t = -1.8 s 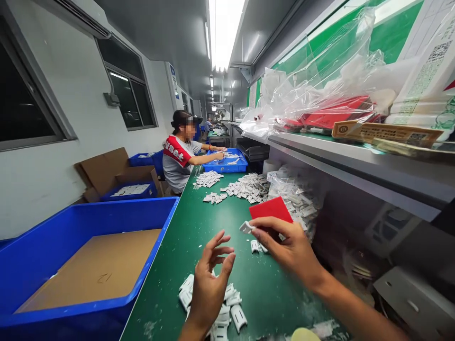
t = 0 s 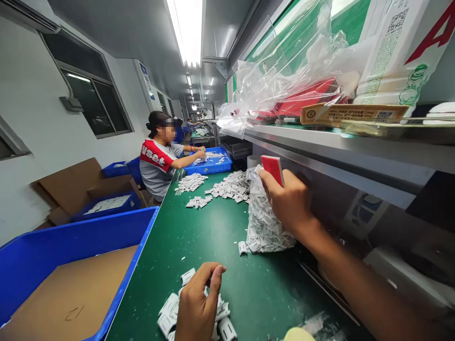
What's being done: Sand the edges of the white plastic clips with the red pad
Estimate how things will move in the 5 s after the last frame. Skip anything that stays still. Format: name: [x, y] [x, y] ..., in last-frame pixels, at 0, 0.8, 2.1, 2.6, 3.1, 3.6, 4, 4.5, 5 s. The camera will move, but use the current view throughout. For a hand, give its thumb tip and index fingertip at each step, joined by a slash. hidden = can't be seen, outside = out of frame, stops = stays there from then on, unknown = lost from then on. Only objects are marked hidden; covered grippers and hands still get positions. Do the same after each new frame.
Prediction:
red sanding pad: [272, 170] [243, 234] [241, 250] [243, 248] [239, 255] [242, 246] [239, 260] [246, 241] [244, 242]
white plastic clip: [242, 248] [238, 247] [222, 256] [224, 270] [230, 278] [226, 266] [227, 276] [226, 269] [222, 266]
left hand: [222, 268]/[227, 272] [212, 261]/[215, 259] [217, 261]/[214, 248] [223, 264]/[221, 262] [228, 271]/[227, 270] [223, 274]/[222, 270] [223, 277]/[223, 277] [225, 273]/[220, 275] [218, 263]/[216, 260]
right hand: [266, 181]/[259, 172] [245, 247]/[241, 244] [233, 264]/[225, 259] [242, 254]/[227, 256] [238, 250]/[225, 251] [243, 251]/[230, 248] [239, 249]/[228, 245] [242, 239]/[232, 239] [245, 246]/[234, 236]

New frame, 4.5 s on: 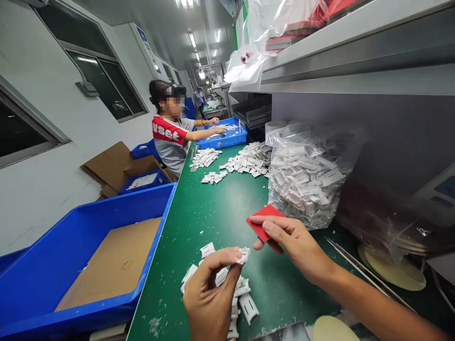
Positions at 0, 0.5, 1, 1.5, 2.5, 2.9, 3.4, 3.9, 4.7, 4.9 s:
red sanding pad: [267, 223] [264, 225] [254, 246] [250, 274] [250, 262] [261, 249] [253, 230] [263, 226] [265, 233] [269, 238]
white plastic clip: [243, 255] [237, 252] [247, 262] [243, 266] [238, 272] [247, 272] [234, 197] hidden hidden hidden
white plastic clip: hidden hidden hidden hidden hidden hidden hidden hidden [229, 233] [239, 248]
left hand: [241, 258]/[236, 261] [233, 248]/[231, 242] [245, 257]/[243, 253] [244, 261]/[211, 240] [237, 249]/[240, 252] [246, 259]/[240, 252] [235, 191]/[228, 186] [230, 163]/[230, 161] [233, 235]/[233, 228] [242, 252]/[232, 233]
right hand: [262, 221]/[249, 219] [266, 231]/[252, 218] [259, 237]/[245, 225] [255, 251]/[239, 235] [254, 250]/[241, 233] [257, 244]/[241, 233] [249, 248]/[242, 220] [260, 229]/[255, 230] [262, 223]/[253, 209] [258, 227]/[252, 213]

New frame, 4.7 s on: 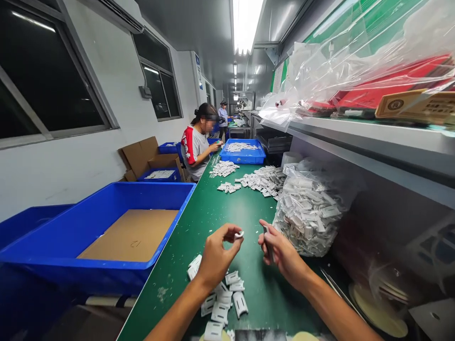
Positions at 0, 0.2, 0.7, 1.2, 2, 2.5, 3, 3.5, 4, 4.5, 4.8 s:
red sanding pad: [268, 243] [270, 248] [257, 243] [256, 265] [265, 240] [272, 232] [268, 233] [268, 228] [265, 234] [272, 232] [261, 242]
white plastic clip: [239, 234] [246, 247] [247, 251] [237, 257] [249, 257] [246, 255] [248, 254] [242, 251] [235, 240] [247, 259] [243, 257]
left hand: [242, 236]/[243, 231] [247, 251]/[242, 235] [251, 258]/[233, 236] [242, 253]/[224, 227] [251, 256]/[250, 253] [249, 260]/[245, 250] [250, 259]/[245, 256] [242, 246]/[241, 243] [234, 241]/[231, 232] [246, 254]/[244, 243] [245, 254]/[244, 239]
right hand: [268, 232]/[261, 221] [264, 235]/[259, 225] [264, 240]/[258, 232] [261, 251]/[246, 246] [264, 239]/[254, 235] [271, 228]/[265, 229] [262, 237]/[254, 235] [261, 247]/[251, 234] [260, 242]/[252, 231] [266, 231]/[260, 226] [263, 246]/[251, 234]

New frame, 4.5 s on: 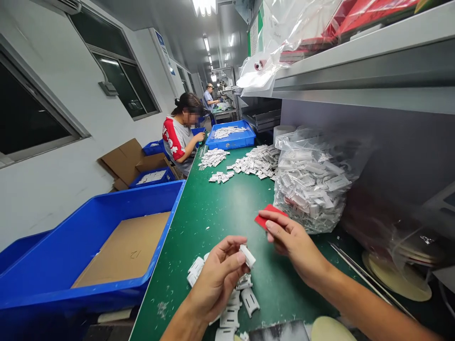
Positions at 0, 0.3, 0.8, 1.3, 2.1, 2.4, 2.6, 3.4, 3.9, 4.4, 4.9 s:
red sanding pad: [271, 218] [260, 234] [261, 230] [264, 222] [266, 221] [263, 228] [264, 228] [261, 229] [267, 220] [261, 226] [267, 219]
white plastic clip: [247, 256] [242, 255] [244, 253] [242, 249] [236, 237] [253, 182] hidden hidden hidden hidden hidden
white plastic clip: hidden hidden hidden hidden hidden hidden hidden [222, 243] [246, 248] [240, 243] [245, 244]
left hand: [245, 251]/[242, 238] [243, 252]/[241, 233] [239, 267]/[239, 261] [240, 256]/[225, 254] [239, 243]/[230, 235] [258, 175]/[254, 174] [292, 117]/[287, 115] [228, 239]/[226, 235] [245, 251]/[236, 240] [240, 246]/[229, 226] [243, 248]/[231, 233]
right hand: [264, 220]/[257, 213] [262, 240]/[247, 227] [258, 234]/[249, 223] [260, 226]/[252, 223] [258, 226]/[252, 219] [253, 235]/[247, 229] [255, 234]/[249, 229] [253, 237]/[250, 232] [262, 228]/[258, 221] [260, 227]/[252, 222] [261, 226]/[254, 223]

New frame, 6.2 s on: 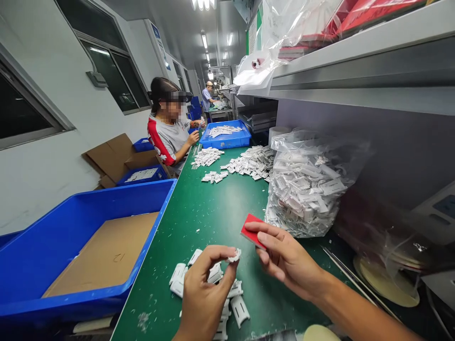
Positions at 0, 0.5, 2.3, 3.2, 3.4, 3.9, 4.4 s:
red sanding pad: [254, 230] [256, 234] [270, 298] [258, 230] [252, 278] [261, 246] [262, 224]
white plastic clip: [235, 255] [238, 267] [238, 262] [241, 269] [238, 265] [233, 256] [230, 270]
left hand: [236, 261]/[235, 256] [235, 269]/[237, 268] [237, 260]/[237, 252] [239, 265]/[239, 252] [241, 270]/[243, 251] [230, 253]/[230, 241] [232, 264]/[230, 255]
right hand: [260, 233]/[245, 230] [254, 233]/[244, 228] [261, 307]/[239, 277] [256, 231]/[247, 221] [265, 274]/[240, 259] [273, 266]/[254, 256] [256, 236]/[248, 218]

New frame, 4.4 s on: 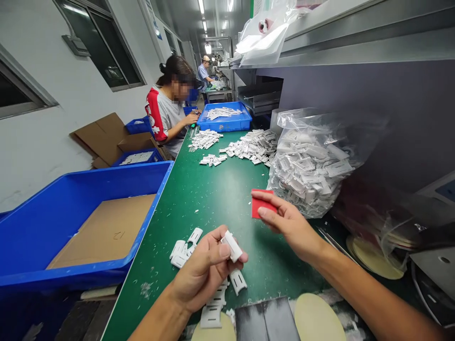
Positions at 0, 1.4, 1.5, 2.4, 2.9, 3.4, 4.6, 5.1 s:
red sanding pad: [264, 205] [248, 219] [246, 219] [292, 79] [272, 119] [260, 199] [260, 215] [259, 218]
white plastic clip: [231, 246] [234, 226] [231, 227] hidden hidden hidden hidden hidden
white plastic clip: hidden hidden hidden hidden hidden hidden [227, 225] [247, 239]
left hand: [234, 241]/[231, 232] [234, 234]/[229, 216] [234, 234]/[228, 215] [204, 203]/[201, 197] [193, 199]/[189, 193] [204, 227]/[200, 223] [228, 231]/[222, 215] [241, 243]/[226, 222]
right hand: [258, 215]/[249, 199] [237, 237]/[238, 224] [236, 237]/[235, 225] [286, 126]/[291, 110] [263, 167]/[263, 158] [256, 215]/[248, 210] [257, 225]/[248, 217] [260, 219]/[249, 215]

